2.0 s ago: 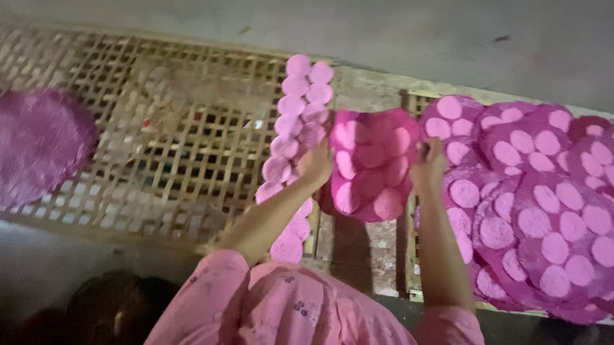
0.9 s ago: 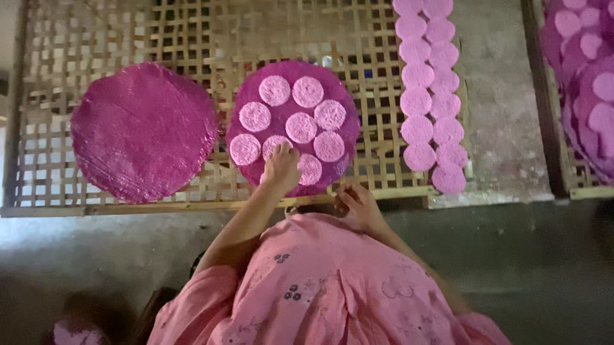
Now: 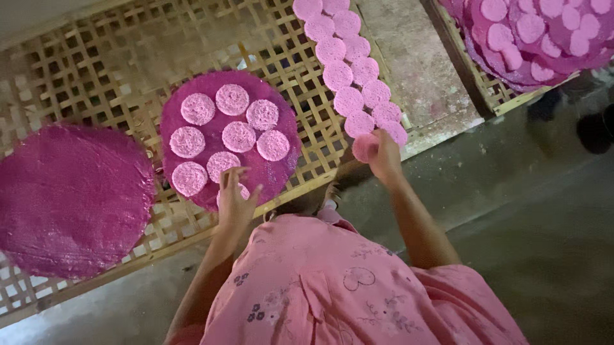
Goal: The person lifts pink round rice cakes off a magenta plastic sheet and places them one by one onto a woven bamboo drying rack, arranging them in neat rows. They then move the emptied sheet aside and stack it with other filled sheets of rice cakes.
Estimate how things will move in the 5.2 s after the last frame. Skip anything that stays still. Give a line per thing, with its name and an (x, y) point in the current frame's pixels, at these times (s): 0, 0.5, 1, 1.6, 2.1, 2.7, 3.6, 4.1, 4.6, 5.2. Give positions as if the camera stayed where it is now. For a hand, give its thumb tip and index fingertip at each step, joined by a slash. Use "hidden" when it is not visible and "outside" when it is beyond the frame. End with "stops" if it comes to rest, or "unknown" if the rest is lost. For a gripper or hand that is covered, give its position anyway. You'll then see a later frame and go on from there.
pink round rice cake: (272, 145) (270, 142) (275, 72) outside outside stops
pink round rice cake: (232, 99) (232, 99) (232, 99) (232, 99) (232, 99) (248, 69) outside stops
pink round rice cake: (198, 108) (198, 108) (198, 108) (198, 108) (198, 108) (198, 108) (195, 87) (276, 26) (282, 12) (282, 12)
pink round rice cake: (187, 142) (187, 142) (187, 142) (187, 142) (187, 142) (187, 142) (187, 142) (161, 120) (166, 106) (285, 34)
pink round rice cake: (262, 115) (262, 115) (262, 115) (262, 115) (262, 115) (262, 115) (262, 115) (262, 115) (262, 115) (249, 124)
left hand: (261, 188)/(247, 170) (200, 173)/(178, 162) (165, 153)/(141, 149) (165, 162)/(163, 166) (194, 112)/(180, 97) (226, 82)/(216, 76) (205, 89)/(198, 83) (174, 123)/(148, 119) (175, 108)/(176, 113) (242, 130)/(235, 113)
right hand: (370, 144)/(373, 130) (275, 160)/(273, 144) (279, 54)/(274, 60) outside (230, 39)/(223, 21) (254, 55)/(252, 58) (245, 21)/(244, 18) (281, 20)/(271, 8) (243, 51)/(236, 45) (292, 39)/(288, 21)

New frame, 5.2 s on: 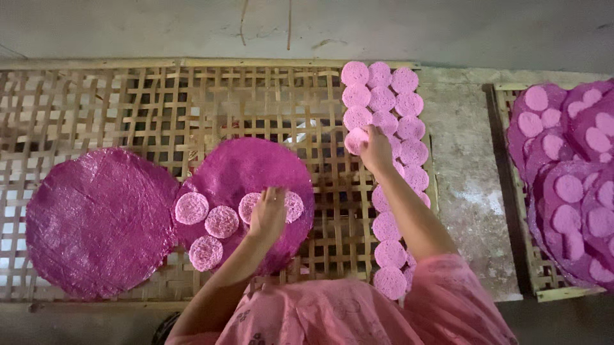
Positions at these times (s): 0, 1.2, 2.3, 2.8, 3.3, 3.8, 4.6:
round magenta plastic sheet: (246, 207) (246, 207) (246, 207) (282, 216) (301, 217) (256, 204) (256, 204)
pink round rice cake: (290, 206) (359, 161) (369, 167) stops
pink round rice cake: (250, 208) (257, 212) (364, 188) (369, 194) stops
pink round rice cake: (191, 208) (191, 208) (210, 206) (253, 221) (278, 238) (373, 230) (367, 229)
pink round rice cake: (222, 221) (222, 221) (222, 221) (222, 221) (222, 221) (222, 221) (237, 225)
left hand: (281, 207)/(282, 189) (251, 213)/(239, 193) (205, 204)/(188, 186) (258, 230)/(237, 199) (277, 257)/(278, 235) (204, 214)/(193, 188) (236, 224)/(233, 215)
right hand: (360, 143)/(363, 127) (364, 164)/(372, 145) (366, 187)/(382, 167) (267, 217)/(262, 212) (290, 235)/(285, 227) (380, 221)/(381, 214) (315, 222)/(311, 214)

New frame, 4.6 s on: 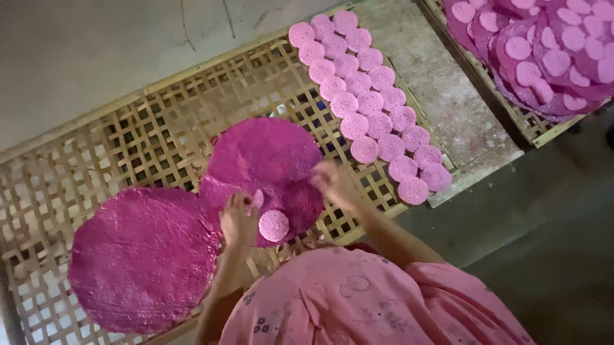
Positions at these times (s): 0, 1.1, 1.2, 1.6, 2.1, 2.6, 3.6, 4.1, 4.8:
round magenta plastic sheet: (263, 181) (263, 181) (263, 181) (263, 181) (263, 181) (266, 182) (149, 248) hidden hidden
pink round rice cake: (255, 200) (379, 176) stops
pink round rice cake: (273, 225) (282, 231) (295, 230) (382, 198) (389, 200) (390, 197) stops
left hand: (254, 205)/(248, 200) (281, 234)/(273, 224) (300, 241)/(290, 227) (263, 224)/(250, 209) (229, 227)/(213, 216) (219, 220)/(200, 202) (137, 251)/(134, 237) (267, 185)/(264, 173) (316, 165)/(308, 151)
right hand: (321, 171)/(314, 168) (360, 189)/(373, 171) (330, 211)/(331, 200) (385, 198)/(384, 190) (403, 204)/(402, 192) (398, 190)/(403, 182) (420, 164)/(430, 154) (529, 94)/(539, 88) (516, 102)/(527, 103)

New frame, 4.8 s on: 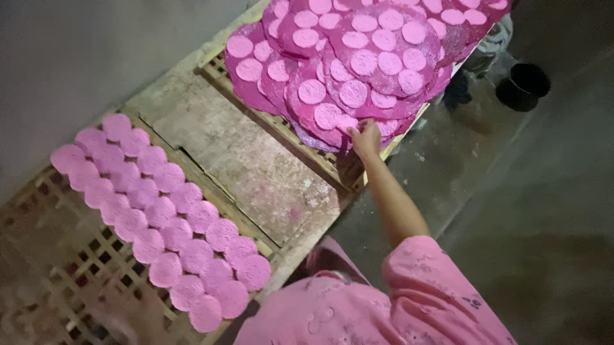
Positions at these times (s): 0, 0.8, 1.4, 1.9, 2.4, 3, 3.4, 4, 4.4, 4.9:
round magenta plastic sheet: (386, 51) (386, 51) (377, 36) (382, 34) (365, 72) (336, 98) (336, 97) (337, 92) (338, 80) (276, 65)
pink round rice cake: (390, 19) (390, 19) (390, 19) (385, 6) (376, 37) (347, 58) (347, 58) (347, 54) (343, 46) (258, 23)
pink round rice cake: (365, 23) (365, 23) (365, 23) (357, 10) (347, 38) (316, 67) (315, 65) (314, 60) (313, 52) (222, 42)
pink round rice cake: (413, 33) (413, 33) (413, 33) (405, 22) (396, 54) (367, 78) (365, 82) (364, 79) (358, 64) (288, 24)
pink round rice cake: (384, 39) (384, 39) (384, 39) (377, 27) (367, 59) (336, 87) (333, 87) (332, 82) (329, 75) (258, 69)
pink round rice cake: (413, 59) (413, 59) (413, 59) (402, 50) (396, 80) (368, 108) (364, 110) (364, 106) (360, 93) (310, 75)
pink round rice cake: (354, 39) (354, 39) (354, 39) (349, 26) (337, 58) (306, 87) (304, 84) (304, 78) (304, 64) (213, 68)
pink round rice cake: (390, 63) (390, 63) (390, 63) (377, 45) (368, 86) (339, 115) (334, 116) (333, 111) (333, 102) (278, 106)
pink round rice cake: (411, 81) (411, 81) (411, 81) (400, 93) (389, 105) (361, 134) (355, 136) (354, 131) (354, 123) (319, 120)
left hand: (135, 284)/(115, 275) (312, 147)/(301, 142) (321, 115)/(305, 103) (318, 96)/(306, 95) (317, 85)/(309, 86) (285, 115)/(274, 120) (280, 110)/(271, 109) (286, 95)/(273, 88) (281, 74)/(271, 75) (190, 93)/(192, 101)
right hand: (347, 126)/(358, 123) (328, 141)/(329, 131) (351, 89)/(355, 77) (355, 76)/(354, 75) (395, 62)/(404, 48) (376, 89)/(376, 90) (374, 92)/(381, 87) (376, 94)/(378, 85) (374, 67)/(370, 56) (317, 15)/outside

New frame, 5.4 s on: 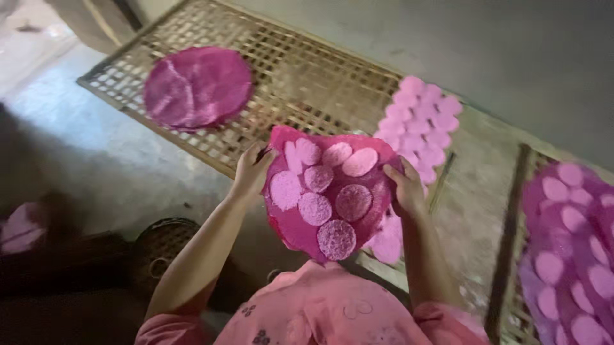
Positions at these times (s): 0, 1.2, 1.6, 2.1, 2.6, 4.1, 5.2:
round magenta plastic sheet: (326, 192) (271, 123) stops
pink round rice cake: (337, 154) (298, 105) (369, 101) (395, 98) stops
pink round rice cake: (307, 151) (278, 102) (280, 109) (294, 107) (335, 107) (390, 115) (390, 115)
pink round rice cake: (360, 162) (304, 126) (304, 126) (304, 126) (304, 126) (378, 129) (383, 129)
pink round rice cake: (319, 177) (271, 100) (271, 100) (271, 100) (271, 100) (274, 124) (373, 148)
pink round rice cake: (353, 202) (286, 132) (286, 132) (286, 132) (286, 132) (286, 132) (290, 167)
pink round rice cake: (293, 158) (247, 95) stops
pink round rice cake: (315, 208) (258, 138) stops
pink round rice cake: (336, 240) (265, 169) stops
left hand: (275, 151)/(272, 152) (269, 102)/(262, 96) (281, 102)/(279, 99) (290, 102)/(290, 101) (329, 107)/(330, 101) (275, 135)/(277, 123) (285, 165)/(288, 155)
right hand: (389, 167)/(388, 151) (296, 116)/(298, 110) (380, 95)/(378, 97) (401, 97)/(410, 89) (353, 101)/(340, 107) (383, 136)/(391, 130) (380, 152)/(387, 142)

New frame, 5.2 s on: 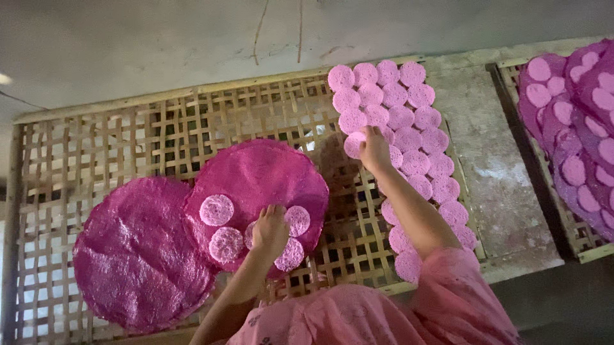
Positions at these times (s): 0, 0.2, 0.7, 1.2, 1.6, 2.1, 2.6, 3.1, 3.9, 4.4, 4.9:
pink round rice cake: (296, 220) (299, 221) (336, 208) (331, 205) (332, 204) (346, 191) (374, 175) (365, 168) (369, 172) stops
pink round rice cake: (217, 210) (217, 210) (217, 210) (220, 210) (222, 211) (223, 211) (225, 212) (228, 209) (369, 194) (373, 197) (373, 197)
pink round rice cake: (253, 235) (253, 235) (253, 235) (253, 235) (253, 235) (253, 235) (253, 235) (253, 235) (270, 239) (280, 244) (372, 225)
left hand: (289, 222)/(283, 210) (292, 223)/(288, 219) (260, 211)/(249, 199) (211, 209)/(196, 199) (215, 212)/(207, 208) (218, 211)/(213, 205) (220, 208)/(217, 205) (227, 205)/(224, 200) (267, 242)/(266, 219) (285, 247)/(284, 242) (289, 263)/(291, 237)
right hand: (361, 142)/(362, 129) (360, 145)/(365, 124) (354, 183)/(350, 180) (333, 216)/(334, 203) (331, 215)/(333, 197) (345, 202)/(352, 188) (376, 167)/(376, 166) (372, 165)/(376, 155) (375, 196)/(378, 188) (339, 230)/(338, 226) (378, 220)/(381, 207)

